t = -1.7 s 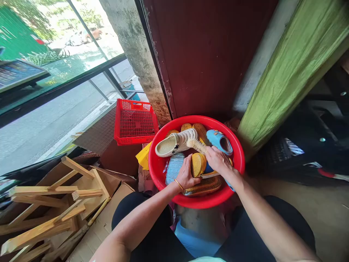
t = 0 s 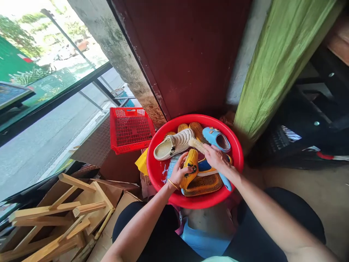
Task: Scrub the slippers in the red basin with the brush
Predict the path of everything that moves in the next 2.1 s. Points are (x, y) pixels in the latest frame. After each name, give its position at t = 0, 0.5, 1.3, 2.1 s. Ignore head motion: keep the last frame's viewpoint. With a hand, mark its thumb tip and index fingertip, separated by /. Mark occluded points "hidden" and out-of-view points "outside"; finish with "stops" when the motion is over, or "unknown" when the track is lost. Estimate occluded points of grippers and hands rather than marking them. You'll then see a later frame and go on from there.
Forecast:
scrub brush with blue handle: (213, 159) (208, 161) (203, 156) (204, 157)
yellow slipper with green cartoon decoration: (190, 167) (188, 168) (181, 168) (186, 172)
left hand: (191, 169)/(188, 153) (184, 163)/(188, 155) (169, 150)/(185, 154) (178, 151)/(191, 158)
right hand: (205, 151)/(200, 145) (203, 153)/(200, 148) (203, 156)/(198, 155) (196, 151)/(195, 145)

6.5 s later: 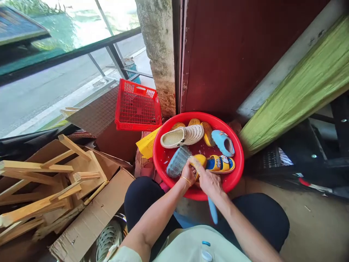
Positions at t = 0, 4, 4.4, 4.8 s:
yellow slipper with green cartoon decoration: (198, 164) (197, 174) (197, 173) (193, 167)
left hand: (191, 159)/(198, 161) (198, 161)/(194, 159) (199, 165)/(195, 163) (193, 158)/(195, 159)

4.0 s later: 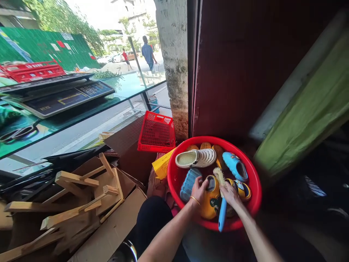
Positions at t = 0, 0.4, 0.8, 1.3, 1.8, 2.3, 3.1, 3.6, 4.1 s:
scrub brush with blue handle: (223, 195) (225, 193) (227, 190) (225, 181) (225, 188) (223, 187) (220, 194) (218, 190) (219, 189)
yellow slipper with green cartoon decoration: (210, 196) (210, 196) (205, 188) (205, 191) (206, 193) (207, 196) stops
left hand: (210, 181)/(206, 180) (212, 186)/(208, 185) (205, 178)/(207, 180) (205, 178)/(205, 181) (204, 179)/(206, 183) (202, 179)/(205, 185) (202, 182)/(204, 187) stops
right hand: (222, 183)/(219, 182) (221, 184)/(221, 180) (225, 190)/(220, 186) (225, 180)/(222, 178) (222, 189)/(218, 185) (221, 189)/(218, 186) (218, 194)/(217, 195) (220, 193)/(217, 194) (222, 192)/(217, 190)

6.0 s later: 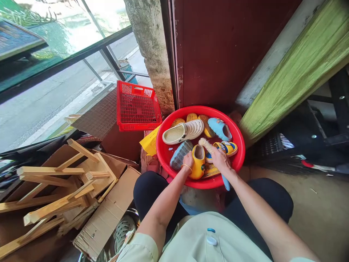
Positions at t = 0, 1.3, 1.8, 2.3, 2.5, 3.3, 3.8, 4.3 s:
scrub brush with blue handle: (216, 159) (224, 154) (215, 146) (222, 141) (226, 140) (212, 152) (213, 151) (212, 149)
yellow slipper with green cartoon decoration: (197, 162) (199, 163) (203, 163) (208, 153) (208, 149) (202, 162) (201, 162) (198, 158)
left hand: (191, 152)/(195, 156) (195, 152)/(198, 158) (208, 172)/(204, 158) (206, 168)/(204, 149) (206, 163)/(203, 144) (212, 164)/(206, 149) (209, 161)/(202, 148) (201, 162)/(201, 149)
right hand: (213, 153)/(210, 148) (219, 147)/(218, 144) (211, 141)/(211, 137) (218, 135)/(218, 131) (224, 133)/(224, 130) (210, 145)/(208, 144) (208, 146)/(207, 145) (207, 146)/(205, 149)

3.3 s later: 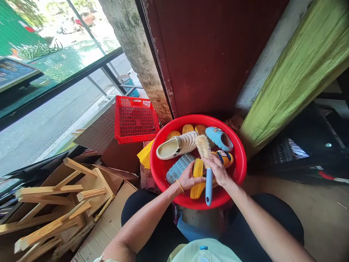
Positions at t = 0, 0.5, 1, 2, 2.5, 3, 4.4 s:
scrub brush with blue handle: (208, 167) (208, 166) (208, 162) (199, 174) (209, 170) (207, 172) (212, 171)
yellow slipper with green cartoon decoration: (197, 178) (197, 178) (194, 173) (195, 171) (196, 171) (193, 171) (178, 158)
left hand: (207, 182)/(202, 162) (205, 177)/(197, 162) (197, 177)/(197, 162) unknown
right hand: (205, 159)/(204, 157) (202, 160)/(202, 158) (202, 159)/(201, 162) (198, 171)/(197, 170) (204, 158)/(203, 159) (202, 162)/(200, 157) (209, 162)/(209, 160)

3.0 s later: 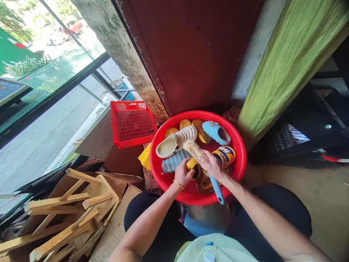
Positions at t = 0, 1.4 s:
yellow slipper with green cartoon decoration: (193, 167) (177, 156)
left hand: (193, 170)/(193, 161) (166, 154)/(165, 152)
right hand: (200, 157)/(198, 153) (208, 157)/(208, 155)

